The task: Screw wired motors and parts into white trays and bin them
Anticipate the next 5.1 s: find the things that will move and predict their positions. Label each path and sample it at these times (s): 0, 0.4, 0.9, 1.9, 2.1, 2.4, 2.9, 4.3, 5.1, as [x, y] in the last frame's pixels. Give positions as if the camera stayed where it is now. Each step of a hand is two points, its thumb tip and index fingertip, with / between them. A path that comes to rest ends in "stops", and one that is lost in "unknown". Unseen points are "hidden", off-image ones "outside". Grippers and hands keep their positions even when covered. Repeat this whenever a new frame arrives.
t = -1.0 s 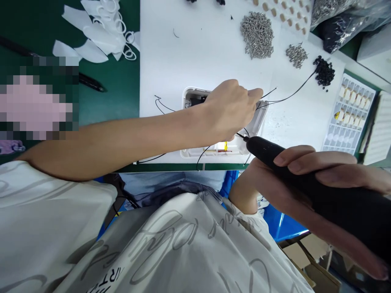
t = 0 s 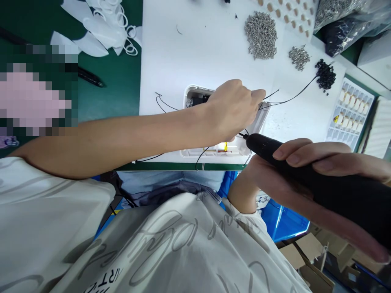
black electric screwdriver: [336, 187] outside hidden hidden hidden hidden hidden hidden hidden
left hand: [230, 129]/[235, 119] [232, 131]/[237, 112] [233, 133]/[233, 115] [232, 136]/[234, 116] [232, 134]/[234, 116] [230, 132]/[232, 118] [233, 133]/[235, 117] [267, 151]/[271, 117] unknown

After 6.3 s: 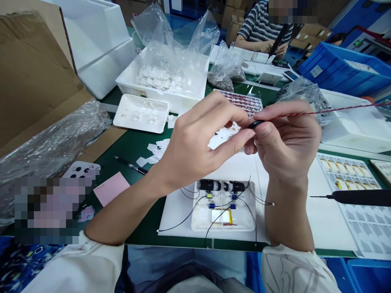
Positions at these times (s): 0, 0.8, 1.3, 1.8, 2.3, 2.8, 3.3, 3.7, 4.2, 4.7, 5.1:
small round speaker with red wire: [255, 125] [256, 134] [259, 132] [262, 130] [257, 120] [251, 114] [258, 148] [262, 169] [225, 183] stops
white ring-shaped adhesive liner: hidden [254, 134] [173, 134] hidden hidden hidden hidden hidden hidden hidden hidden
left hand: [254, 130]/[252, 133] [243, 132]/[243, 141] [174, 132]/[171, 136] [196, 121]/[191, 121] [262, 128]/[255, 118] [254, 119]/[251, 111] [243, 119]/[224, 129] [261, 161]/[246, 161] [219, 186]/[218, 178] unknown
right hand: [257, 128]/[259, 124] [263, 137]/[246, 132] unknown

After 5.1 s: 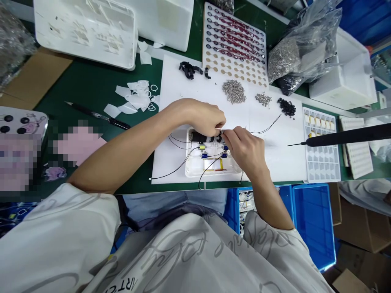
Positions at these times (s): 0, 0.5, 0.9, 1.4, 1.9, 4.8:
white tray with wired motors: [214, 154] [215, 154] [215, 155] [220, 163] [252, 222] hidden
small round speaker with red wire: [220, 132] [220, 134] [231, 149] [247, 171] [268, 201] hidden
plain white plastic tray: [86, 29] [86, 29] [86, 29] hidden hidden [118, 53]
left hand: [215, 134]/[209, 135] [217, 137]/[212, 134] [216, 136]/[208, 134] [220, 144]/[219, 145] [270, 222]/[255, 211] [123, 99]/[127, 104]
right hand: [228, 135]/[230, 137] [245, 149]/[248, 143] [256, 174]/[256, 169] [264, 183]/[251, 174] [268, 209]/[238, 195] [250, 178]/[249, 171]

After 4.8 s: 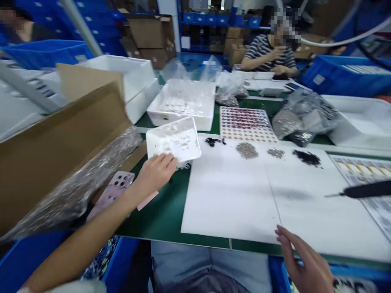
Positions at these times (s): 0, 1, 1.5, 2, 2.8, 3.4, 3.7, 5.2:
plain white plastic tray: [173, 142] [226, 199] [243, 204] [239, 196] stops
small battery with yellow tape: hidden hidden hidden [227, 277] [201, 255] [202, 257] [204, 259] [201, 266]
left hand: [172, 165]/[173, 167] [224, 219]/[244, 218] [246, 233]/[253, 229] [226, 270]/[234, 277] [210, 285]/[201, 238] [212, 288]/[199, 240] [210, 288]/[202, 241] outside/[203, 249]
right hand: [280, 238]/[275, 228] [350, 184]/[359, 186] unknown

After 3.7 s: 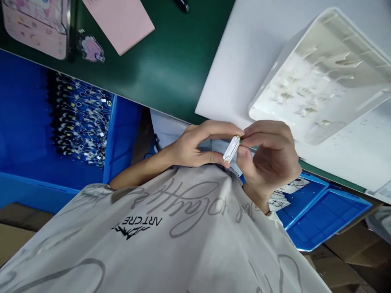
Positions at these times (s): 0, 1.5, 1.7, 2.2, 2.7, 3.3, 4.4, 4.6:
small battery with yellow tape: [232, 149] [224, 154] [220, 153] [199, 147] [151, 123] [134, 132] [304, 159] [305, 147]
left hand: [224, 169]/[241, 130] [216, 173]/[233, 139] [217, 174]/[229, 137] [207, 173]/[203, 128] [145, 140]/[152, 107] [144, 154]/[129, 113] [307, 157]/[292, 157] [303, 144]/[288, 141]
right hand: [237, 143]/[240, 142] [228, 147]/[231, 149] [225, 146]/[230, 147] [205, 151]/[214, 146] [200, 156]/[198, 169] outside [293, 168]/[345, 156] [311, 165]/outside

